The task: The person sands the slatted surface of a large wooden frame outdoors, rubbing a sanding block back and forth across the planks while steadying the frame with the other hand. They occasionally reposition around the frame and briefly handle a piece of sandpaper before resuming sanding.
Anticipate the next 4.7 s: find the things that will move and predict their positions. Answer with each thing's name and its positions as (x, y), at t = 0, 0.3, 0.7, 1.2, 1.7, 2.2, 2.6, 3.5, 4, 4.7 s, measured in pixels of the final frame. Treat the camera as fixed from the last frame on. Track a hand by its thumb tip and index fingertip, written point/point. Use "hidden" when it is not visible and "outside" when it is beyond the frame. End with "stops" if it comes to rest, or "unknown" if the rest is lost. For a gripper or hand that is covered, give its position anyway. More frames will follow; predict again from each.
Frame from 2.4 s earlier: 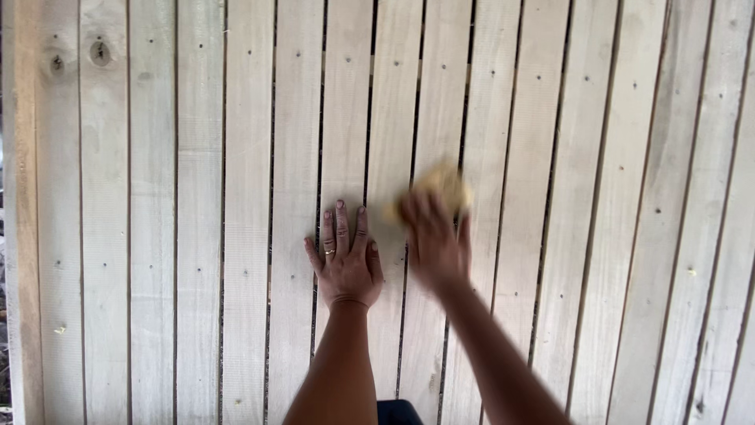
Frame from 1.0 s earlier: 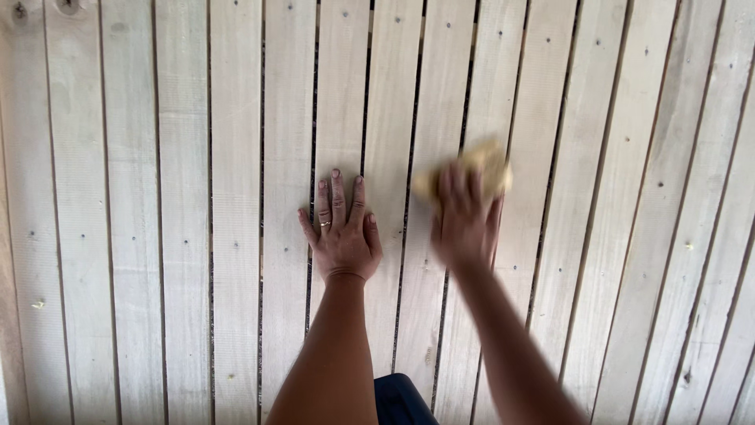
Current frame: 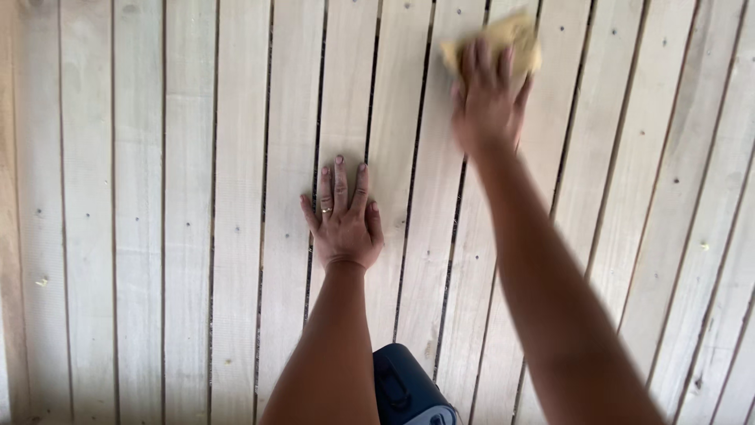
folded yellow sandpaper: (493, 48) (456, 308) (507, 25) (491, 212) (487, 168) (504, 101) (486, 269) (504, 207) (498, 272) (481, 208)
left hand: (370, 205)/(363, 165) (372, 202)/(363, 164) (371, 204)/(364, 165) (370, 206)/(362, 167) (368, 202)/(359, 163) (407, 203)/(393, 161) (425, 205)/(420, 165) (430, 208)/(424, 168) (431, 204)/(425, 164) (423, 193)/(418, 150)
right hand: (457, 99)/(468, 58) (433, 329)/(432, 297) (468, 65)/(481, 25) (463, 241)/(464, 206) (454, 201)/(461, 162) (470, 130)/(482, 94) (462, 292)/(464, 257) (479, 234)/(480, 200) (474, 291)/(476, 258) (456, 246)/(454, 211)

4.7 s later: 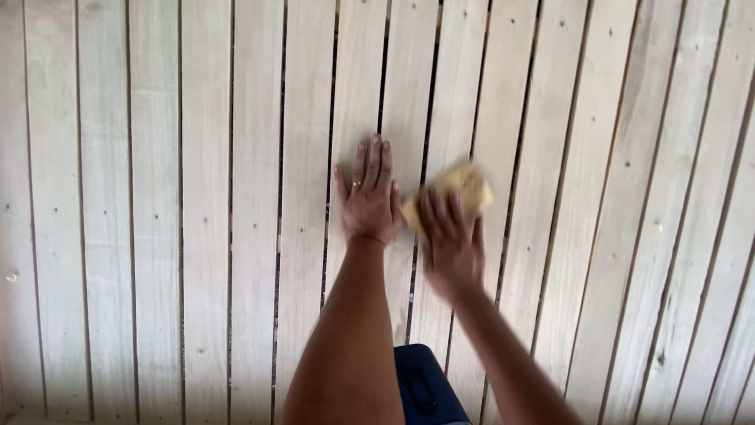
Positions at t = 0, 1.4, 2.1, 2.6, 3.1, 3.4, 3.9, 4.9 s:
folded yellow sandpaper: (448, 198) (460, 267) (411, 328) (421, 252) (384, 299) (376, 351) (379, 231) (398, 342)
left hand: (392, 185)/(385, 143) (382, 305)/(359, 278) (346, 332)/(349, 313) (370, 368)/(373, 373) (397, 345)/(379, 313) (399, 341)/(387, 339) (410, 229)/(371, 214) (415, 343)/(375, 331)
right hand: (425, 236)/(422, 202) (447, 298)/(436, 266) (436, 352)/(404, 346) (422, 291)/(405, 267) (422, 325)/(395, 321) (436, 263)/(418, 222) (439, 238)/(423, 203) (437, 237)/(419, 199)

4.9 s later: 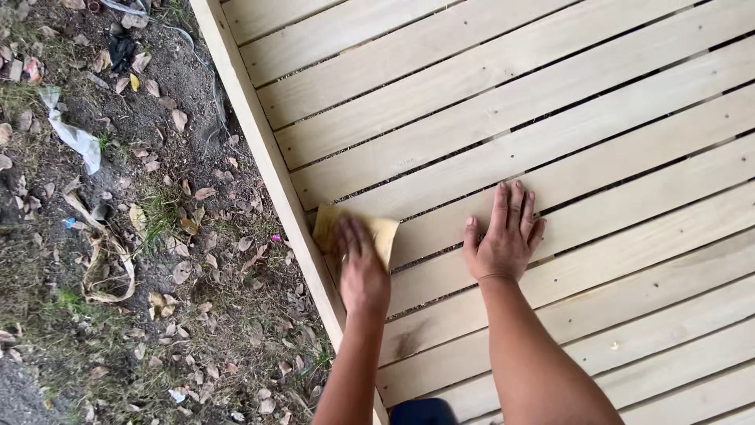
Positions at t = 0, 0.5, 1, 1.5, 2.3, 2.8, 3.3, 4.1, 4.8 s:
folded yellow sandpaper: (355, 236) (356, 226) (346, 230) (345, 228) (454, 183) (413, 221) (386, 239) (345, 246) (472, 163)
left hand: (362, 253)/(356, 209) (367, 241)/(355, 202) (354, 247)/(342, 208) (356, 240)/(341, 202) (465, 201)/(463, 160) (421, 257)/(422, 208) (405, 260)/(391, 222) (368, 260)/(356, 222) (473, 201)/(498, 167)
right hand: (472, 220)/(504, 183) (471, 220)/(503, 184) (470, 223)/(502, 186) (469, 222)/(502, 186) (473, 227)/(509, 188) (471, 228)/(503, 189) (469, 226)/(502, 190) (469, 227)/(500, 191) (458, 245)/(486, 209)

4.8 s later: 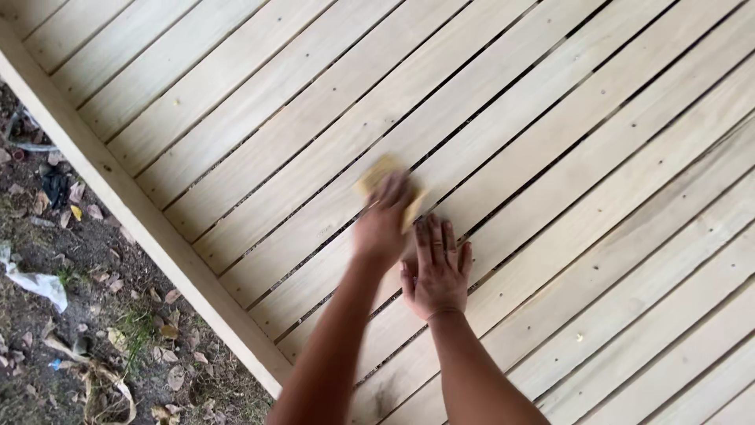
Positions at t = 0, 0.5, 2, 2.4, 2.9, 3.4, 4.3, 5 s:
folded yellow sandpaper: (392, 190) (461, 149) (464, 94) (274, 283) (440, 129) (356, 189) (348, 285) (474, 164)
left hand: (405, 224)/(416, 186) (475, 177)/(485, 139) (485, 114)/(476, 73) (304, 281)/(273, 256) (459, 146)/(446, 100) (375, 201)/(350, 162) (367, 286)/(354, 277) (253, 317)/(240, 324)
right hand: (408, 268)/(422, 226) (415, 264)/(428, 223) (476, 187)/(489, 139) (476, 185)/(490, 138) (479, 180)/(490, 138) (477, 181)/(491, 136) (451, 170)/(462, 119) (437, 180)/(438, 152)

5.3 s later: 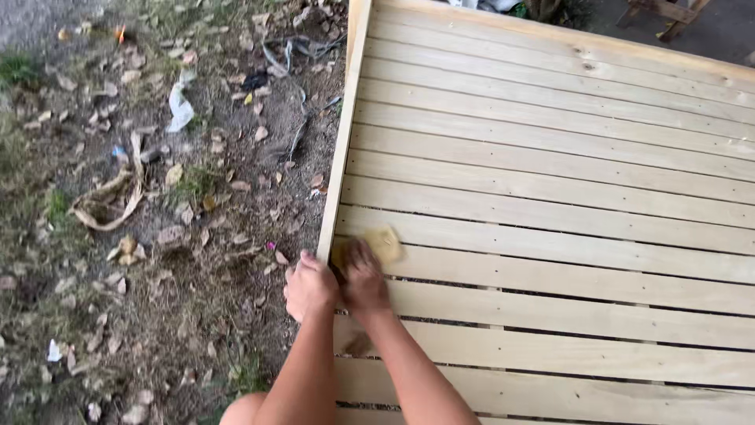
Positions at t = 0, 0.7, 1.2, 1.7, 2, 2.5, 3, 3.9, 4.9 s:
folded yellow sandpaper: (368, 249) (369, 242) (422, 263) (527, 293) (382, 252) (397, 254) (369, 241) (367, 246) (410, 254)
left hand: (305, 253)/(308, 261) (319, 243)/(321, 260) (322, 241)/(323, 262) stops
right hand: (349, 270)/(345, 240) (351, 264)/(340, 238) (400, 278)/(395, 252) (502, 293)/(511, 271) (370, 284)/(364, 260) (385, 279)/(376, 247) (352, 272)/(347, 239) (347, 279)/(340, 248) (390, 281)/(387, 252)

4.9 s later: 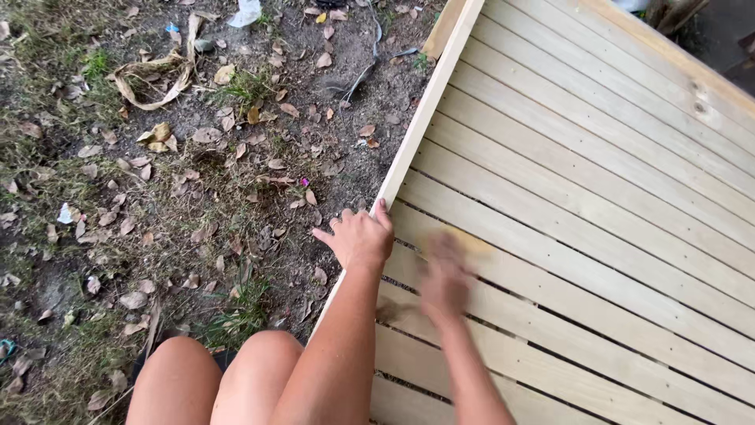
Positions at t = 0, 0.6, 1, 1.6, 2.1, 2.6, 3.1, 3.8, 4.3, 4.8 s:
folded yellow sandpaper: (454, 246) (483, 259) (511, 269) (430, 259) (418, 254) (593, 329) (458, 278) (524, 327) (610, 362) (589, 339)
left hand: (380, 202)/(365, 221) (379, 204)/(366, 223) (378, 205)/(367, 222) (432, 246)/(423, 209) (425, 266)/(430, 244) (601, 353)/(616, 334) (455, 303)/(471, 283) (522, 350)/(539, 336) (610, 383)/(625, 370) (587, 359)/(602, 343)
right hand: (425, 265)/(432, 236) (449, 264)/(461, 246) (489, 284)/(506, 261) (435, 262)/(431, 278) (570, 377)/(604, 370) (547, 386)/(588, 383) (574, 401)/(604, 398) (576, 413)/outside stops

